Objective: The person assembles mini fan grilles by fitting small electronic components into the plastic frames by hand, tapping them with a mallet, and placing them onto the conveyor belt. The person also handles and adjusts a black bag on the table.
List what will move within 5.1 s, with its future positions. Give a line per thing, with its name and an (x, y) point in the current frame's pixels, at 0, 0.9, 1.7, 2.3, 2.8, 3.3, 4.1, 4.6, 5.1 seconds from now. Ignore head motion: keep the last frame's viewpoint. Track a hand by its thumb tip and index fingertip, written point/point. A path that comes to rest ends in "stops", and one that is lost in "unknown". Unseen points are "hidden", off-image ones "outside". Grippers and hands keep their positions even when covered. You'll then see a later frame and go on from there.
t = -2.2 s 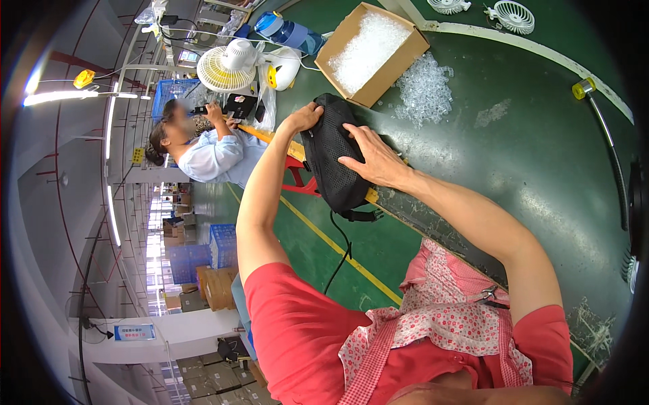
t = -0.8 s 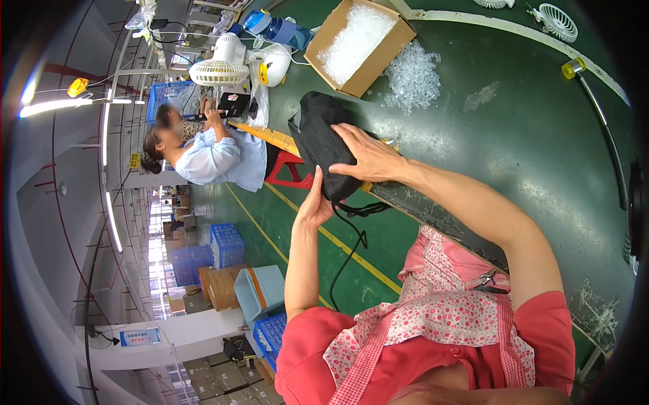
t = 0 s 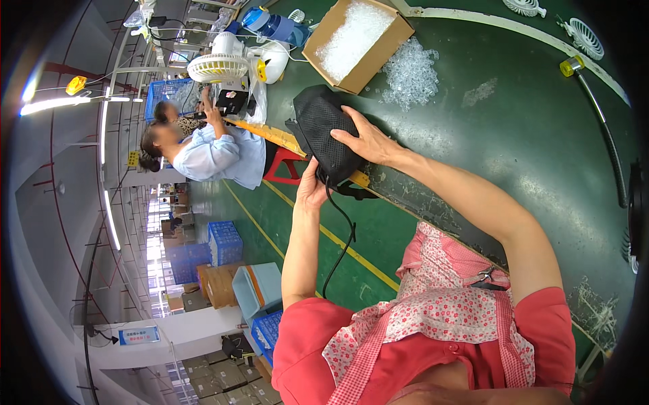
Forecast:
black bag: (327, 135) (322, 135) (325, 130) (322, 131) (306, 116) (319, 124) stops
left hand: (314, 153)/(328, 147) (297, 137)/(321, 138) (293, 118)/(293, 113) (282, 100)/(281, 100) (252, 90)/(255, 86) (284, 100)/(273, 113) (297, 116)/(293, 107) stops
right hand: (331, 133)/(345, 106) (333, 136)/(343, 108) (336, 143)/(342, 111) (336, 143)/(342, 120) (343, 129)/(347, 127) (341, 135)/(342, 124) (336, 155)/(335, 111) (337, 156)/(332, 112) unknown

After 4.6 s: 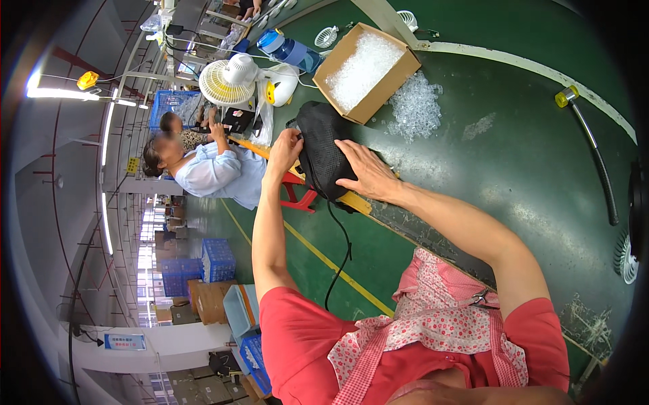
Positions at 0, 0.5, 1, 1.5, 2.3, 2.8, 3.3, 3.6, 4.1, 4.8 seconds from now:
black bag: (323, 150) (326, 150) (323, 150) (327, 148) (307, 143) (320, 140) stops
white mini fan grille: (405, 21) (405, 21) (405, 21) (405, 21) (405, 21) (405, 21) (526, 34) (524, 28) (511, 113) (511, 120)
left hand: (301, 140)/(298, 131) (302, 142)/(296, 135) (291, 137)/(291, 135) (310, 117)/(312, 137) (271, 135)/(280, 140) (357, 82)/(334, 64) (539, 157)/(542, 137) (534, 137)/(540, 115) (529, 149)/(536, 141) (514, 145)/(517, 139)

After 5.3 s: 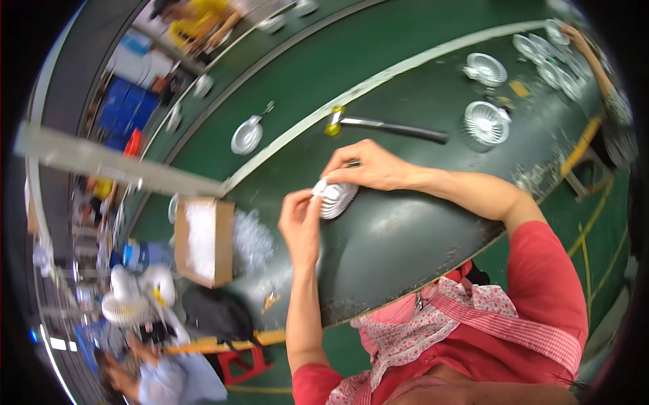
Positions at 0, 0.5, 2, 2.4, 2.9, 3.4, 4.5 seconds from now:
white mini fan grille: (336, 195) (337, 188) (342, 193) (339, 197) (339, 200) (337, 205) (346, 210)
yellow-headed mallet with black handle: (389, 127) (388, 128) (389, 147) stops
left hand: (318, 197)/(313, 191) (351, 209)/(341, 192) (257, 211)/(254, 210) (262, 215)/(258, 214) (260, 211)/(255, 210) (286, 201)/(284, 195) (315, 195)/(314, 185)
right hand: (329, 181)/(328, 179) (353, 163)/(348, 156) (337, 170)/(336, 166) (332, 173)/(331, 169) (333, 174)/(331, 170) (328, 180)/(323, 174) (328, 187)/(324, 182)

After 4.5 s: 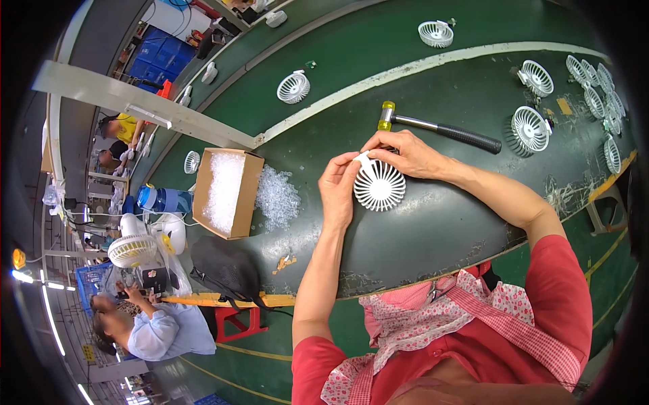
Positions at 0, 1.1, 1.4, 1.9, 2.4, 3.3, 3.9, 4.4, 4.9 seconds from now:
white mini fan grille: (379, 185) (434, 38) stops
white mini fan grille: (293, 88) (322, 120) (353, 153) (343, 152) (326, 162) (373, 182) (381, 172) (379, 181) (348, 174)
left hand: (355, 162)/(356, 153) (324, 152)/(310, 141) (364, 170)/(374, 157) (358, 178)/(368, 159) (349, 168)/(348, 161) (352, 165)/(348, 156) (392, 188)/(380, 170) (381, 180)/(365, 162) (369, 182)/(366, 172)
right hand: (371, 156)/(368, 151) (362, 112)/(351, 115) (377, 137)/(366, 136) (373, 141)/(367, 132) (364, 172)/(364, 168) (368, 153)/(371, 154) (417, 132)/(410, 117) (387, 154)/(387, 147) (386, 168)/(387, 161)

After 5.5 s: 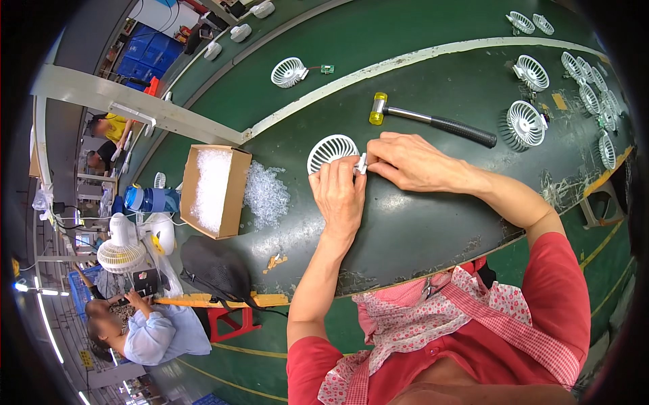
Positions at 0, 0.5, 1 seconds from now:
white mini fan grille: (334, 158) (339, 153) (374, 181)

